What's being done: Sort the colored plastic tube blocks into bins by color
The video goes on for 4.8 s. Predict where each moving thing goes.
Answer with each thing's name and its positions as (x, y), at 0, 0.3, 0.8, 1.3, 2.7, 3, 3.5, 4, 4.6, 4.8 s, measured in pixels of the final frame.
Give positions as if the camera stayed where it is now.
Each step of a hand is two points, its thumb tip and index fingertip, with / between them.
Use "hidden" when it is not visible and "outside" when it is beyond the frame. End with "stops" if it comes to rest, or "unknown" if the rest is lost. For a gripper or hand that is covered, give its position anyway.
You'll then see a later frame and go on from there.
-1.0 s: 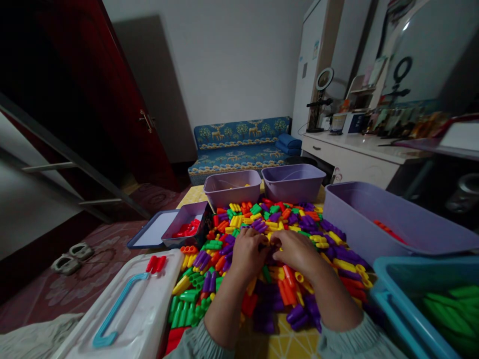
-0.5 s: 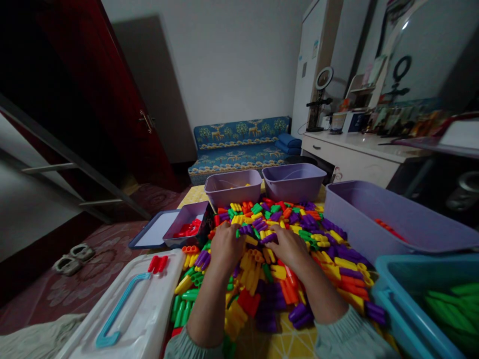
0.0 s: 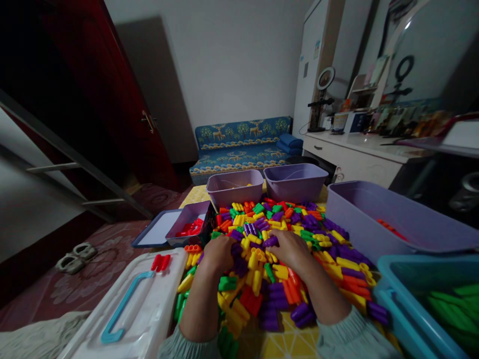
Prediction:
orange tube block: hidden hidden hidden (264, 235) (260, 231) (262, 228) (362, 202) hidden hidden hidden
purple tube block: (237, 235) (240, 238) (244, 225) hidden hidden hidden hidden hidden hidden hidden
left hand: (231, 257)/(238, 251) (243, 245)/(247, 238) (252, 228)/(252, 223) (250, 226)/(248, 224) (254, 225)/(249, 221) (262, 229)/(253, 220) (257, 224)/(251, 220) (258, 225)/(257, 221) (259, 225)/(256, 229) (261, 228)/(258, 227)
right hand: (270, 247)/(269, 238) (267, 245)/(264, 233) (268, 233)/(267, 216) (267, 239)/(262, 228) (261, 234)/(260, 230) (261, 234)/(259, 227) (327, 203)/(328, 203) (256, 235)/(254, 224) (257, 228)/(258, 225) (257, 229)/(258, 222)

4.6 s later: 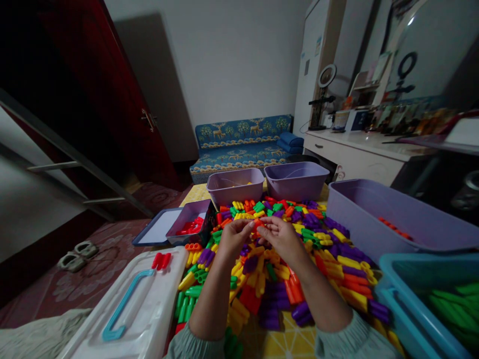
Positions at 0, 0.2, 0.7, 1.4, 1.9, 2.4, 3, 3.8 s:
left hand: (259, 223)/(257, 227) (261, 226)/(258, 226) (264, 227)/(257, 223) (262, 255)/(261, 248) (248, 241)/(249, 234) (220, 234)/(222, 223) (225, 246)/(230, 232) (258, 240)/(250, 219)
right hand: (258, 226)/(258, 223) (258, 228)/(259, 221) (259, 228)/(259, 228) (275, 219)/(275, 218) (275, 240)/(271, 234) (269, 247)/(268, 243) (266, 247)/(266, 243) (257, 226)/(256, 220)

